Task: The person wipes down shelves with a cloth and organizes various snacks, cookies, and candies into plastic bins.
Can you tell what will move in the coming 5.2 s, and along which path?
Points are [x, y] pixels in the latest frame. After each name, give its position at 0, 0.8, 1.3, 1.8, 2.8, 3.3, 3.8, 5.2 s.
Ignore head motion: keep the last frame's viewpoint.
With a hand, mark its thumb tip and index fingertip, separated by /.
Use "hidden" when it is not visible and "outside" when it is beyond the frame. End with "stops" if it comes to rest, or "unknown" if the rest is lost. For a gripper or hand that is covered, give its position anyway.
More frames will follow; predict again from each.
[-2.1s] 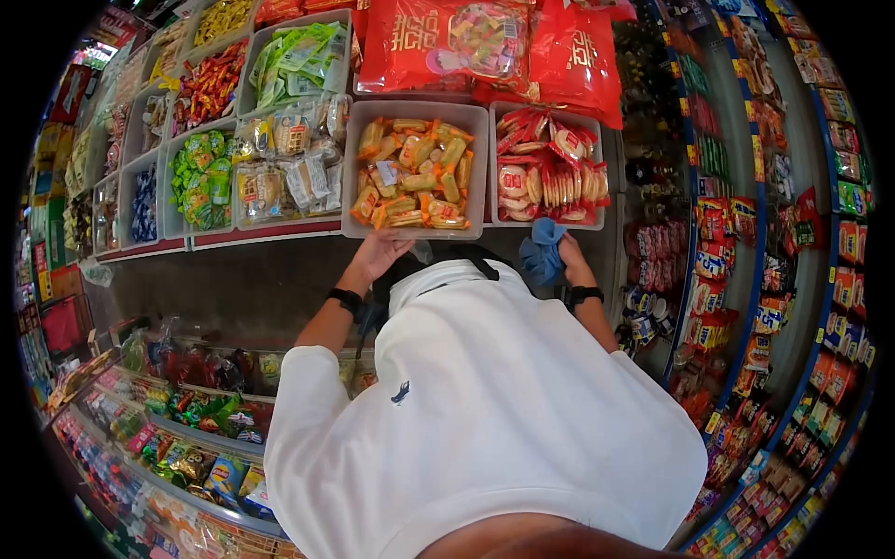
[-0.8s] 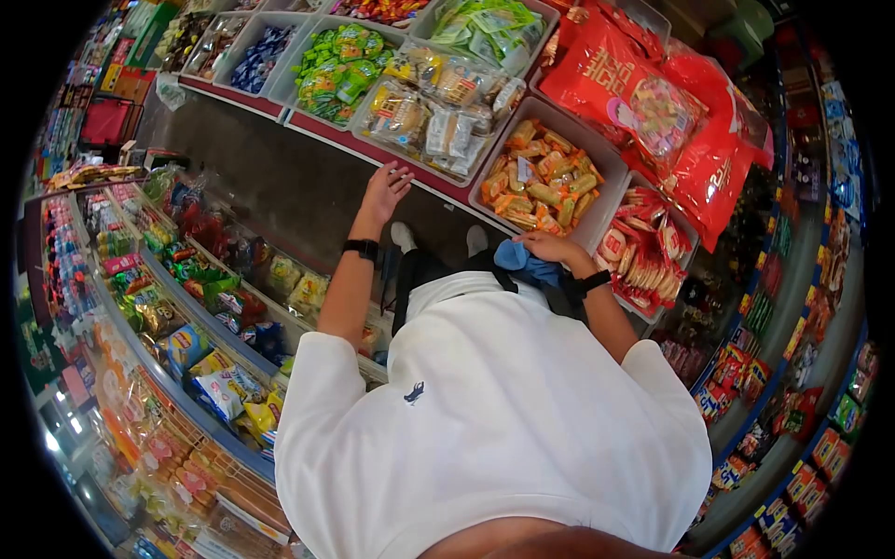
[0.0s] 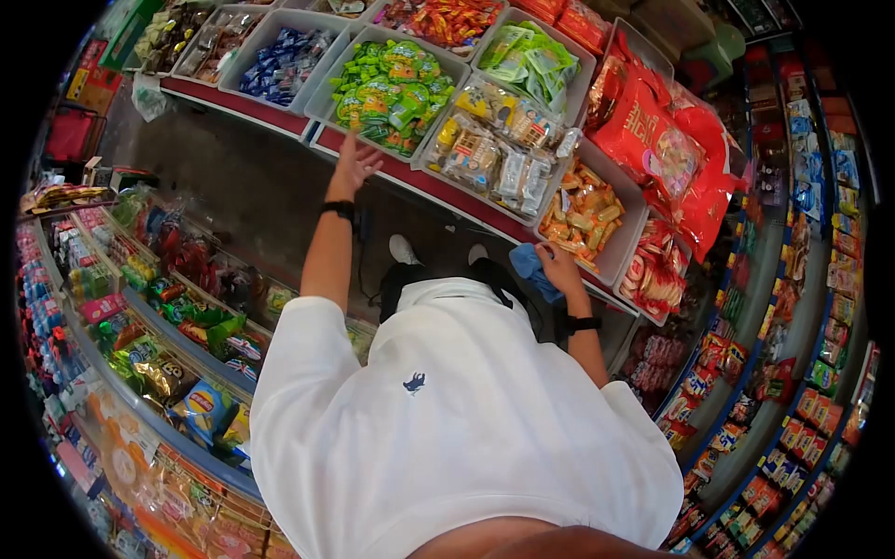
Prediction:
blue cleaning cloth: [533, 268] [466, 208] [452, 176] [361, 112] [326, 120] [312, 94] [263, 95] [269, 87]
plastic bin of blue-wrapped candies: [284, 63] [284, 63] [284, 63] [286, 58] [279, 66] [249, 114] [217, 159] [215, 142]
left hand: [363, 121]/[367, 131] [386, 141]/[388, 135] [376, 136]/[378, 139] [266, 86]/[265, 95] [264, 110]/[267, 104] [225, 176]/[219, 173] [204, 213]/[200, 208] [185, 200]/[188, 184]
right hand: [535, 244]/[537, 244] [467, 181]/[468, 180] [451, 155]/[452, 155] [361, 121]/[367, 100] [324, 120]/[334, 106] [312, 94]/[319, 85] [269, 95]/[271, 84] [263, 82]/[265, 77]

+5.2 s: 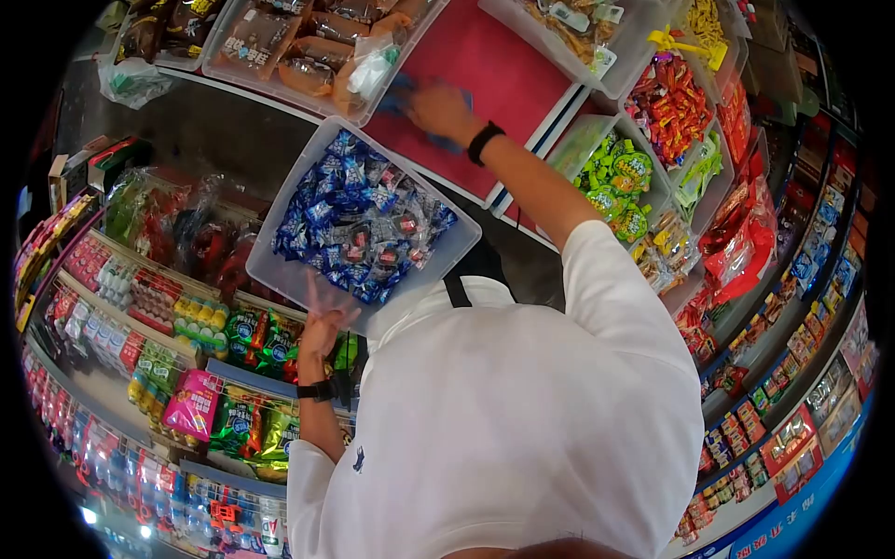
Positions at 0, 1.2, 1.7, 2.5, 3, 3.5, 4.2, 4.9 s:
blue cleaning cloth: [424, 109] [536, 74] [513, 116] [497, 178] [479, 140] [491, 258] [504, 300] [504, 291]
plastic bin of blue-wrapped candies: [364, 224] [390, 218] [385, 214] [377, 216] [374, 214] [378, 214] [410, 190] [468, 129]
left hand: [342, 315]/[311, 269] [348, 294]/[331, 257] [342, 287]/[321, 249] [337, 286]/[319, 251] [331, 285]/[313, 249] [334, 288]/[314, 245] [374, 269]/[382, 264] [434, 205]/[441, 208]
right hand: [413, 99]/[408, 83] [512, 91]/[524, 66] [496, 140]/[498, 112] [492, 199]/[488, 183] [456, 175]/[449, 157] [502, 264]/[505, 249] [485, 290]/[500, 274] [490, 292]/[506, 257]

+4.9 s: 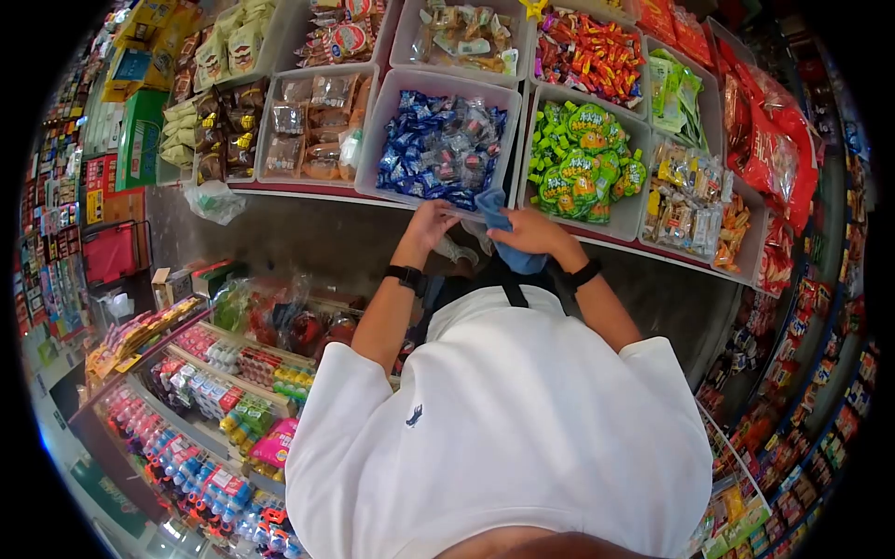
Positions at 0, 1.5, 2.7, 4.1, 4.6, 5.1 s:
blue cleaning cloth: [509, 233] [340, 210] [379, 170] [286, 212] [209, 232] [208, 219]
left hand: [442, 200]/[448, 200] [348, 232]/[355, 223] [299, 172]/[308, 172] [282, 177]/[296, 176] [196, 211]/[202, 206] [196, 222]/[200, 219]
right hand: [492, 232]/[501, 211] [350, 220]/[345, 196] [382, 177]/[383, 160] [290, 217]/[286, 197] [212, 235]/[209, 219] [208, 219]/[207, 208]

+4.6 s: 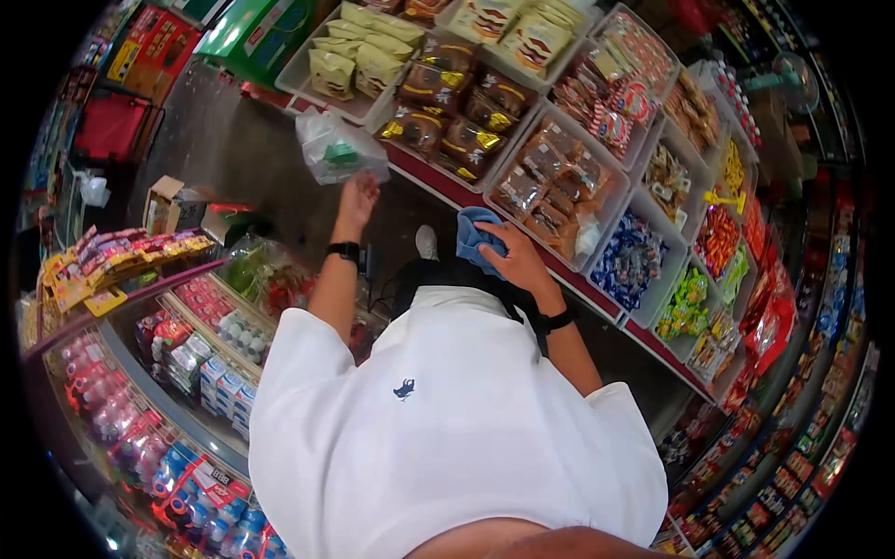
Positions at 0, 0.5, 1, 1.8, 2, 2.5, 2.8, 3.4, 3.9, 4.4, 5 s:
blue cleaning cloth: [480, 239] [459, 211] [465, 209] [384, 191] [391, 186] [402, 166] [399, 151] [332, 118] [330, 105] [397, 76] [371, 55]
plastic bin of pale yellow snack packets: [355, 59] [355, 59] [355, 59] [361, 62] [361, 63] [346, 63] [313, 77] [260, 138] [241, 137] [229, 153] [236, 152]
left hand: [362, 159]/[368, 158] [349, 171]/[354, 170] [333, 111]/[334, 110] [343, 97]/[347, 107] [341, 100]/[345, 104] [316, 109]/[319, 110] [290, 129]/[292, 127] [250, 198]/[254, 194] [227, 195]/[232, 193] [227, 215]/[230, 212] [235, 209]/[237, 207]
right hand: [489, 248]/[487, 224] [467, 216]/[462, 196] [461, 198]/[464, 182] [386, 180]/[397, 171] [395, 170]/[407, 161] [402, 155]/[413, 149] [399, 138]/[409, 130] [338, 112]/[352, 101] [318, 115]/[325, 97] [388, 70]/[401, 63] [354, 60]/[361, 45]

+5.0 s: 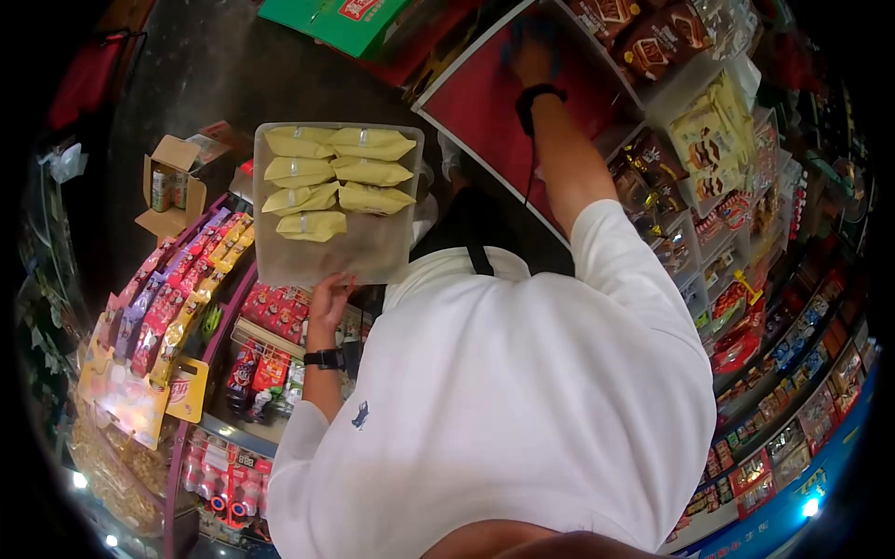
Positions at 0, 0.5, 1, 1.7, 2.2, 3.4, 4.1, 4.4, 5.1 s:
blue cleaning cloth: [531, 46] [468, 115] [427, 116] [463, 116] [472, 109] [459, 75] [485, 38] [541, 42] [551, 78]
plastic bin of pale yellow snack packets: [337, 201] [328, 191] [335, 203] [329, 209] [334, 210] [342, 202] [345, 189] [350, 202] [364, 194]
right hand: [502, 42]/[516, 20] [466, 132]/[460, 118] [437, 91]/[434, 88] [464, 101]/[471, 91] [477, 99]/[480, 89] [474, 95]/[482, 73] [500, 42]/[511, 24] [520, 53]/[532, 28] [542, 81]/[561, 64]

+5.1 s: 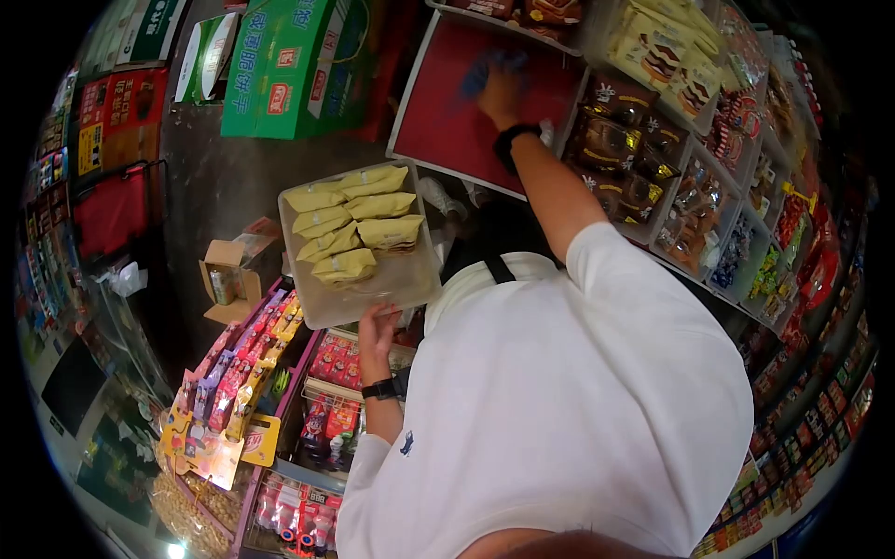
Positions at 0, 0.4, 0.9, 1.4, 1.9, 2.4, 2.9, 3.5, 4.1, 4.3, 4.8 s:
blue cleaning cloth: [489, 74] [465, 120] [432, 73] [457, 75] [432, 72] [489, 154] [498, 216] [597, 258] [590, 243] [583, 239] [552, 232]
plastic bin of pale yellow snack packets: [358, 242] [368, 227] [373, 250] [377, 237] [360, 227] [371, 227] [390, 222] [461, 161] [479, 119] [482, 113] [483, 102]
left hand: [379, 302]/[378, 298] [382, 291]/[382, 285] [389, 319]/[387, 312] [391, 310]/[386, 302] [373, 302]/[372, 294] [356, 296]/[360, 288] [374, 290]/[379, 289] [430, 238]/[432, 235] [450, 188]/[451, 188] [453, 181]/[455, 183] [461, 170]/[462, 171]
right hand: [483, 81]/[491, 57] [461, 146]/[465, 120] [440, 70]/[430, 56] [456, 74]/[454, 63] [443, 84]/[444, 56] [472, 171]/[485, 142] [508, 225]/[511, 203] [603, 257]/[613, 241] [595, 242]/[605, 222] [584, 242]/[592, 220] [554, 235]/[558, 211]

